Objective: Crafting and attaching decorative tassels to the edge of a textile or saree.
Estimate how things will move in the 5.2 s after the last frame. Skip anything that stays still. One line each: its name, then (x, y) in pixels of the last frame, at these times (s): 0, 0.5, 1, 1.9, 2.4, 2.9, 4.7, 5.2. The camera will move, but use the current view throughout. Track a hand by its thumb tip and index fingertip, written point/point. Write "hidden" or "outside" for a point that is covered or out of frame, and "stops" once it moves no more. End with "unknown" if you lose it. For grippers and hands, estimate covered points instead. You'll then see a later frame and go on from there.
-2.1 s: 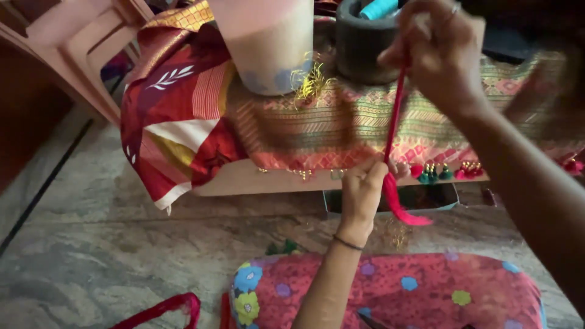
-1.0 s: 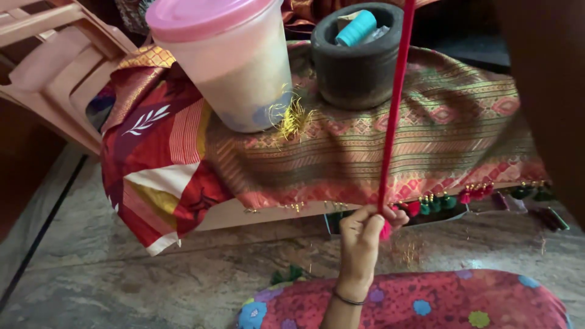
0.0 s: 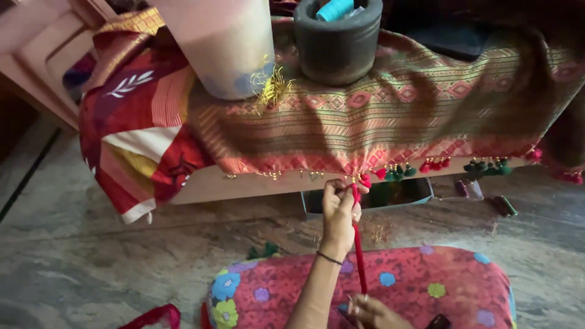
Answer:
red silk thread bundle: (358, 242) (363, 249) (366, 235) (379, 233) (368, 244) (373, 237) (363, 237) (369, 249)
left hand: (351, 187)/(345, 186) (350, 191)/(343, 194) (345, 185)/(353, 181) (353, 188)/(355, 185) (353, 192)/(363, 193) (348, 187)/(346, 184) (353, 184)/(362, 185) (356, 189)/(367, 190)
right hand: (353, 311)/(352, 315) (366, 184)/(355, 189) (359, 193)/(350, 196) (379, 217)/(368, 223) (375, 203)/(371, 196) (361, 192)/(352, 193) (415, 282)/(426, 279) unknown

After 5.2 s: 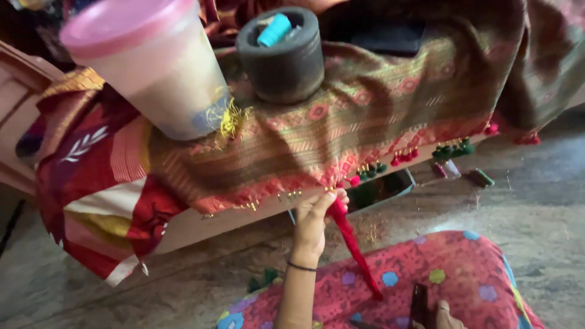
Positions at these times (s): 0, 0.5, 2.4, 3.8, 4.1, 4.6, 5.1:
red silk thread bundle: (355, 249) (354, 242) (352, 194) (356, 237) (356, 240) (356, 244) (362, 238)
dark brown comb: (419, 306) (423, 237) hidden hidden hidden (412, 268) (412, 268)
left hand: (330, 194)/(341, 193) (332, 189)/(344, 188) (353, 206)/(357, 211) (319, 190)/(318, 192) (326, 192)/(334, 194) (334, 191)/(339, 189) (334, 199)/(338, 188)

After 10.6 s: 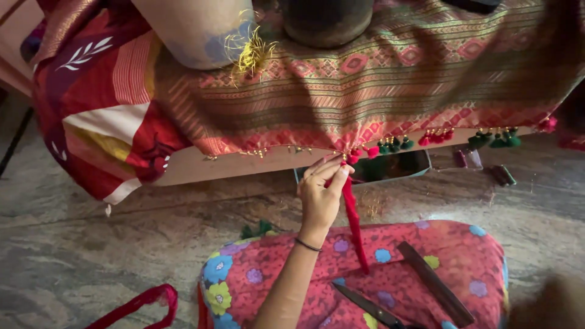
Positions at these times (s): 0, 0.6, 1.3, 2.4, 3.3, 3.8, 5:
red silk thread bundle: (354, 221) (356, 225) (344, 237) (335, 233) (343, 229) (347, 231) (340, 229)
short gold thread: hidden (347, 168) (320, 164) (339, 177) (329, 167) stops
left hand: (344, 166)/(348, 168) (344, 172)/(350, 170) (330, 175)/(329, 173) (321, 180)/(326, 178) (326, 175)/(332, 175) (332, 176)/(340, 178) (330, 172)/(332, 169)

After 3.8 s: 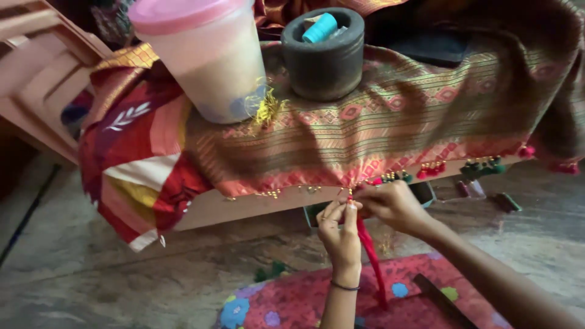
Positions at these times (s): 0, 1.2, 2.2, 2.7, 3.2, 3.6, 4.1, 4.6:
red silk thread bundle: (371, 254) (365, 252) (372, 243) (375, 243) (372, 240) (372, 238) (365, 230) (360, 224)
short gold thread: (350, 197) (351, 194) (363, 193) (366, 187) (362, 195) hidden hidden hidden
left hand: (352, 204)/(360, 205) (350, 200)/(352, 197) (361, 196)/(359, 200) (371, 202)/(369, 186) (356, 197)/(358, 197) (359, 208)/(355, 209) (358, 209)/(355, 209) (349, 210)/(344, 212)
right hand: (362, 205)/(356, 197) (368, 202)/(362, 195) (372, 194)/(365, 194) (368, 191)/(365, 188) (369, 202)/(367, 201) (370, 210)/(366, 200) (367, 214)/(368, 207) (371, 212)/(373, 210)

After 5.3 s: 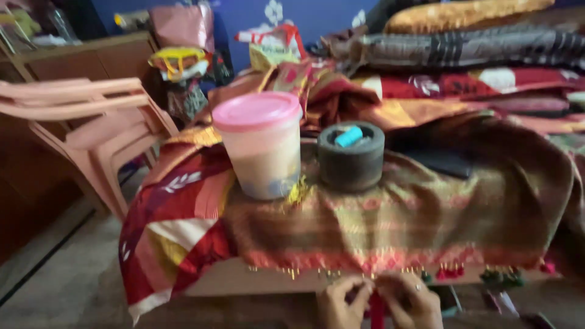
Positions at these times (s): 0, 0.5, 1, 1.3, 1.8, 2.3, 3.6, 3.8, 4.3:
red silk thread bundle: (377, 311) outside (376, 306) (378, 301) (381, 323) outside outside stops
short gold thread: hidden hidden hidden hidden hidden (369, 275) (349, 277) (349, 278) (353, 285)
left hand: (370, 287)/(369, 283) (371, 296)/(367, 292) (369, 281)/(367, 282) (372, 284)/(368, 284) (376, 280)/(384, 292) (363, 268)/(368, 287) (339, 280)/(341, 281) (340, 281)/(344, 283) (347, 289)/(348, 292)
right hand: (385, 290)/(382, 281) (380, 300)/(378, 291) (381, 296)/(380, 286) (388, 290)/(389, 286) (395, 287)/(390, 279) (382, 283)/(381, 279) outside outside outside

